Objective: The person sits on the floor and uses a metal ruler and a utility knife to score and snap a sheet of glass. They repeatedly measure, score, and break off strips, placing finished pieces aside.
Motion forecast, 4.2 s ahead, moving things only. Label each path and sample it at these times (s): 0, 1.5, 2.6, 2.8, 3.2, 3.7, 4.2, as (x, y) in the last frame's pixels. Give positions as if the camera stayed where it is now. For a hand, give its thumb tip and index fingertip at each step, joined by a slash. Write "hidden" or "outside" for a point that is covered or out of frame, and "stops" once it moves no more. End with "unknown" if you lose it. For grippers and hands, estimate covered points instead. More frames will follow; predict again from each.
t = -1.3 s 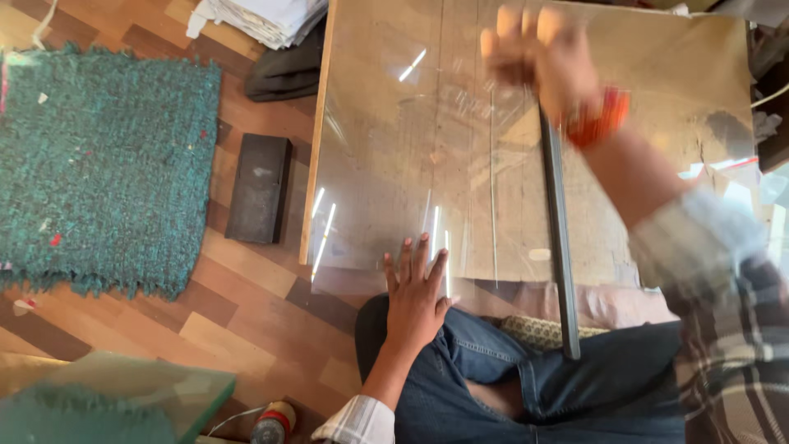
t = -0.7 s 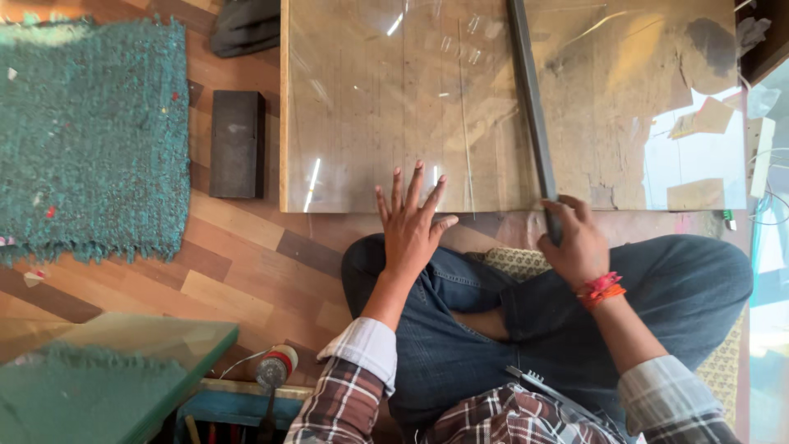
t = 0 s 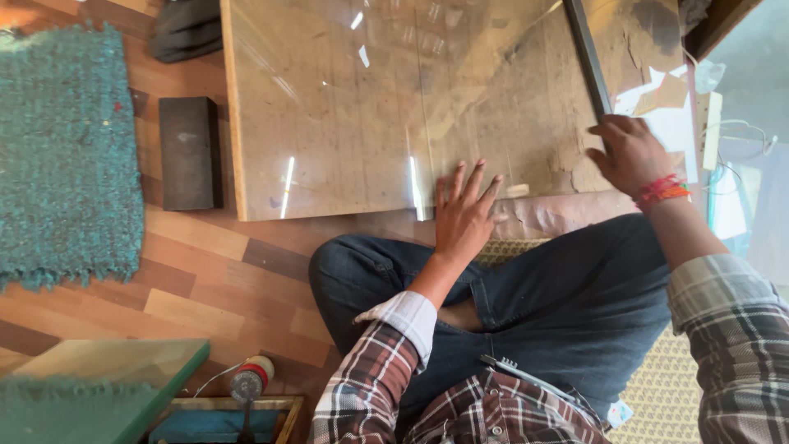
long dark metal ruler: (587, 55) hidden (626, 162) stops
clear glass pane: (505, 99) (496, 176) (502, 170) (497, 169) (488, 172) (482, 172) (475, 173)
left hand: (502, 215)/(500, 179) (434, 213)/(423, 198) (442, 220)/(438, 207) (436, 223)/(431, 210) (414, 232)/(410, 218) (487, 230)/(479, 228) (475, 204)/(472, 203)
right hand: (587, 151)/(589, 127) (564, 182)/(564, 148) (567, 211)/(561, 171) (562, 218)/(555, 178) (541, 241)/(540, 202) (541, 242)/(543, 206) (531, 252)/(541, 211)

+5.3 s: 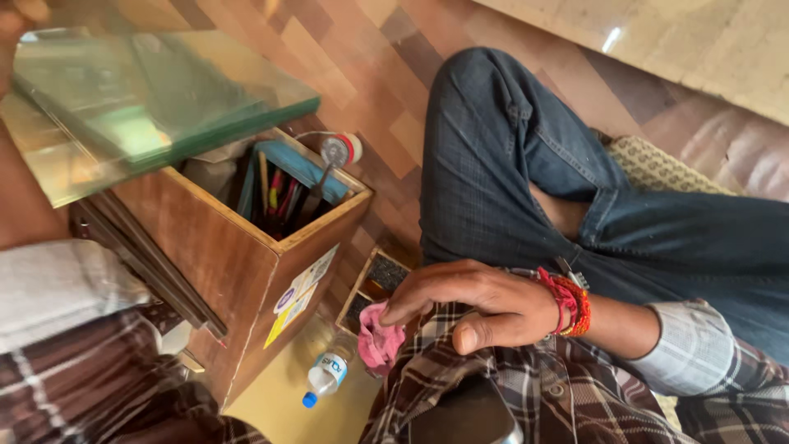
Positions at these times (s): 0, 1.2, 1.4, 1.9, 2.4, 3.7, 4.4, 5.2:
long dark metal ruler: outside outside outside outside outside outside outside (784, 11)
smartphone in clear case: (462, 417) (412, 387) (451, 340) (565, 204) (610, 197) hidden (444, 203) (444, 203)
clear glass pane: (111, 92) (136, 90) (153, 87) (121, 69) (121, 69) hidden hidden hidden
clear glass pane: (666, 37) (666, 37) (666, 37) (666, 37) (666, 37) (666, 37) (666, 37) outside
left hand: outside (73, 36)/(67, 41) outside (476, 168)/(528, 237) (480, 228)/(563, 216) (482, 147)/(507, 116) (531, 50)/(518, 53) outside
right hand: (468, 333)/(392, 314) (473, 384)/(358, 394) (509, 434)/(376, 419) outside/(712, 70) outside/(741, 110) (543, 443)/(434, 378) (630, 232)/(599, 196) unknown

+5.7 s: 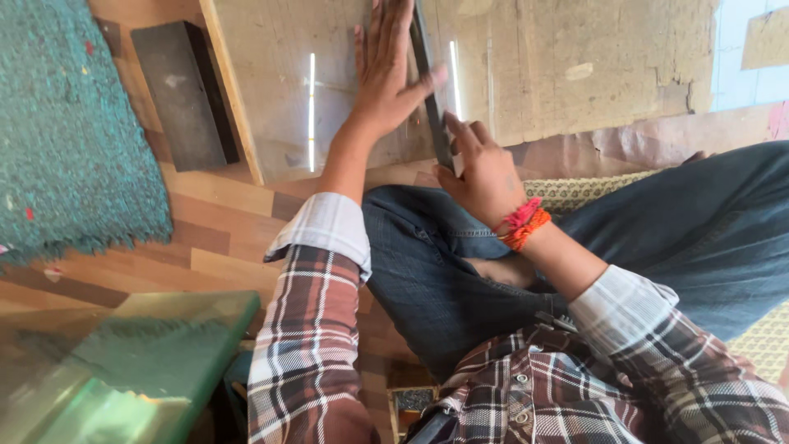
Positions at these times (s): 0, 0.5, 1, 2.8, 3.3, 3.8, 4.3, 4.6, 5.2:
long dark metal ruler: (428, 74) (431, 99) (425, 72) (436, 58) (439, 68) (439, 72) (437, 53) (554, 85) (554, 85)
silver glass cutter: (586, 336) (586, 336) (569, 309) hidden hidden (475, 5) (480, 182) (493, 309) (540, 316)
clear glass pane: (419, 80) (419, 80) (419, 80) (419, 80) (419, 80) (419, 80) (419, 80) (418, 75) (430, 112)
left hand: (442, 77)/outside (436, 139)/(423, 17) (433, 141)/(418, 13) (446, 141)/(430, 9) (446, 138)/(432, 6) (444, 138)/(428, 9) (440, 133)/(427, 11) (449, 99)/(432, 43) (456, 169)/(439, 108)
right hand: (440, 170)/(449, 109) (593, 332)/(578, 306) (602, 348)/(577, 321) unknown

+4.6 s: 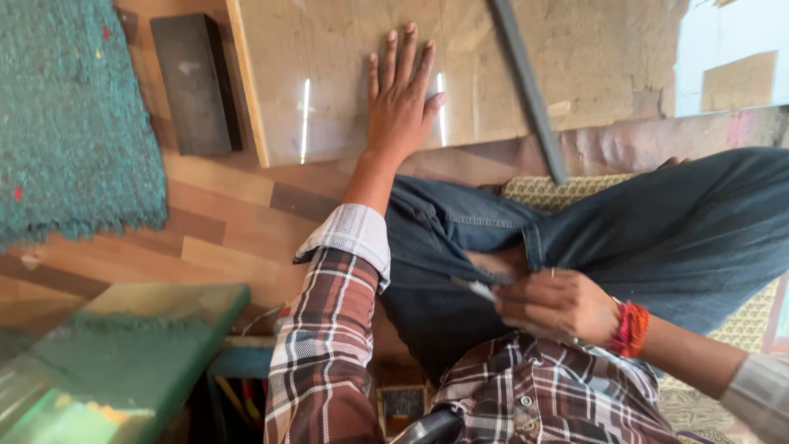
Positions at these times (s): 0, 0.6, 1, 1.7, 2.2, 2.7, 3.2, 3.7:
long dark metal ruler: (526, 86) (526, 86) (526, 86) (526, 86) (526, 86) (438, 65) (528, 82) (591, 121)
silver glass cutter: (487, 292) (531, 306) stops
clear glass pane: (419, 74) (428, 107) (442, 105) (465, 71) (431, 70) (432, 73) (414, 91) (420, 101)
left hand: (446, 98)/(434, 43) (451, 165)/(439, 102) (452, 160)/(441, 105) (470, 166)/(469, 124) (508, 274)/(503, 256) (397, 169)/(383, 132) (388, 171)/(367, 137) (383, 173)/(365, 138)
right hand: (517, 317)/(504, 302) (494, 147)/(483, 149) (493, 138)/(488, 147) (501, 98)/(481, 97) (447, 158)/(430, 159) (500, 208)/(487, 180) (564, 180)/(562, 149) (533, 181)/(545, 151)

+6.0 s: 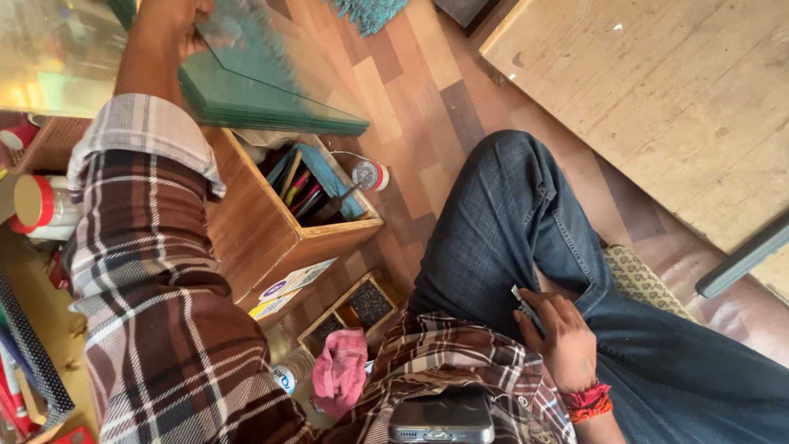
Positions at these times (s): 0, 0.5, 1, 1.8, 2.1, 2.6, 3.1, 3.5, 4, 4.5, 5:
long dark metal ruler: (746, 257) (746, 257) (746, 257) (746, 257) (746, 257) (746, 257) (746, 257) (746, 257) (746, 257) (746, 257) outside
silver glass cutter: (529, 310) (525, 308) (517, 306) (485, 356) (419, 323) (545, 424) (553, 367) (488, 268) (669, 264) outside (731, 267)
clear glass pane: (253, 55) (260, 74) (267, 90) hidden hidden hidden hidden hidden hidden hidden hidden
clear glass sheet: (641, 86) (641, 86) (641, 86) (641, 86) (641, 86) (641, 86) (641, 86) (641, 86) (641, 86) (713, 25) (749, 56)
right hand: (518, 313)/(524, 291) (515, 311)/(521, 289) (515, 326)/(516, 302) (459, 358)/(480, 347) (405, 325)/(421, 314) (574, 441)/(606, 441) (611, 394)/(631, 396) (539, 280)/(552, 279) (656, 262)/(670, 242) outside (728, 247)/(767, 241)

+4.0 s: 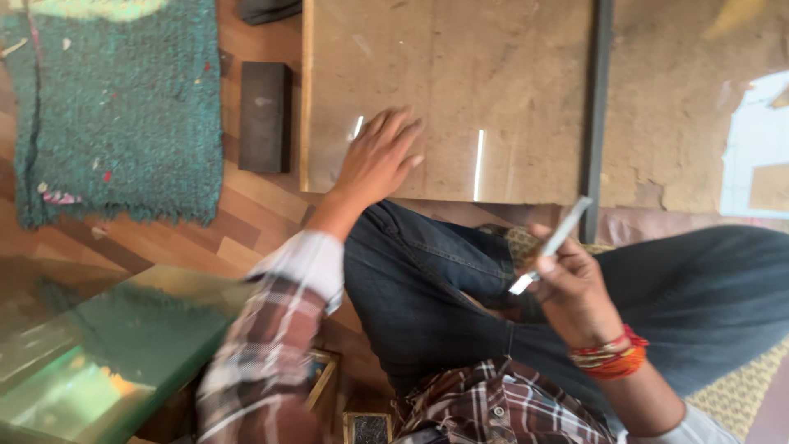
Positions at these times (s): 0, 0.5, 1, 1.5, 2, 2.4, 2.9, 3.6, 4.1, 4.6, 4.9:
long dark metal ruler: (598, 111) (598, 111) (585, 99) (568, 119) (558, 127) (545, 141) (524, 125) (501, 121) (508, 123) (505, 116) (502, 132)
silver glass cutter: (552, 244) (700, 181) (596, 201) (569, 191) (571, 200) (560, 198) (540, 194) (527, 246) (556, 218) (558, 212) (558, 233)
clear glass sheet: (438, 99) (438, 86) (456, 92) (441, 99) (440, 104) (440, 115) (432, 107) (447, 99) (434, 108) (440, 96) (445, 105)
left hand: (420, 161)/(417, 124) (413, 129)/(388, 82) (491, 116)/(484, 72) (497, 116)/(489, 71) (495, 117)/(486, 72) (496, 117)/(486, 75) (500, 115)/(501, 72) (511, 136)/(527, 46) (512, 139)/(525, 37) (510, 141)/(524, 35) (506, 145)/(516, 43)
right hand: (542, 260)/(538, 236) (659, 149)/(666, 164) (577, 196)/(594, 176) (561, 186)/(571, 167) (556, 199)/(575, 177) (546, 198)/(558, 175) (521, 193)/(533, 170) (516, 228)/(519, 216) (541, 211)/(545, 187) (538, 207)/(545, 179) (529, 217)/(546, 200)

